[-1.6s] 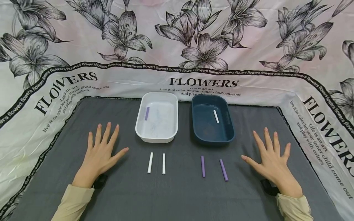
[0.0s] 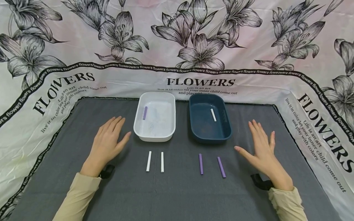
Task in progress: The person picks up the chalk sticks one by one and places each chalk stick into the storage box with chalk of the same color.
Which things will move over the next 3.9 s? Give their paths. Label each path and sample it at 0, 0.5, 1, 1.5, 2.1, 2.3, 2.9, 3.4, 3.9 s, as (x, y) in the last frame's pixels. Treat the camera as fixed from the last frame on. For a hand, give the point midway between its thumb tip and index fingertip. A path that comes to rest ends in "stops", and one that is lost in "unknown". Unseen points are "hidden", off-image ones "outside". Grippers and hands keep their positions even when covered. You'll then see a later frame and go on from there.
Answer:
left hand: (131, 126) (136, 123) (140, 122) (145, 125) (147, 126) unknown

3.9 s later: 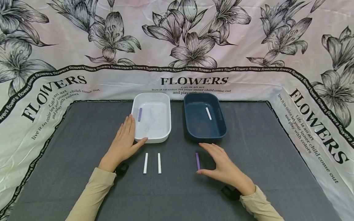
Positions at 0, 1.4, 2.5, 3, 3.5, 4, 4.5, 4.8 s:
purple chalk stick: (198, 163) (198, 164) (195, 157) (191, 150) (187, 144) (183, 138) (181, 129) (178, 123)
right hand: (201, 157) (200, 162) (197, 155) (193, 149) (189, 143) (185, 137) (183, 128) (181, 122)

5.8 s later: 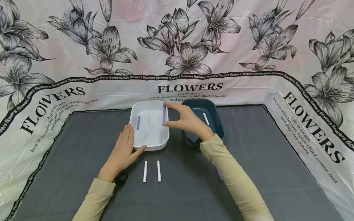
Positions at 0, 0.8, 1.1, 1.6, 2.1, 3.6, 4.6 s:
purple chalk stick: (164, 114) (152, 107) (151, 108) (150, 110) (150, 116) (150, 123) (149, 123)
right hand: (166, 114) (154, 106) (153, 105) (152, 109) (152, 114) (151, 122) (151, 122)

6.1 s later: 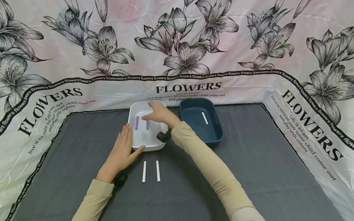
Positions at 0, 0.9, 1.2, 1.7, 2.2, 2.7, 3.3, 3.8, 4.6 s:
right hand: (148, 110) (157, 110) (164, 110) (179, 116) (197, 125) (213, 131) (221, 146) (218, 156) (217, 166)

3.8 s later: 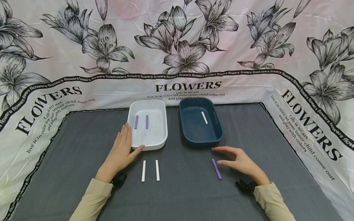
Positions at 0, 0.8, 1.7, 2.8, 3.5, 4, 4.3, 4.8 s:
purple chalk stick: (217, 169) (217, 169) (215, 166) (214, 163) (209, 157) (203, 150) (198, 146) (191, 139)
right hand: (218, 155) (217, 165) (216, 164) (215, 159) (211, 156) (205, 149) (201, 144) (193, 135)

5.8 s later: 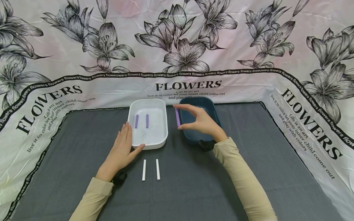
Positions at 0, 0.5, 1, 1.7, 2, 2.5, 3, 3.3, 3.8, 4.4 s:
purple chalk stick: (178, 117) (171, 110) (165, 109) (161, 114) (161, 116) hidden hidden hidden hidden hidden
right hand: (179, 117) (172, 110) (166, 109) (162, 115) stops

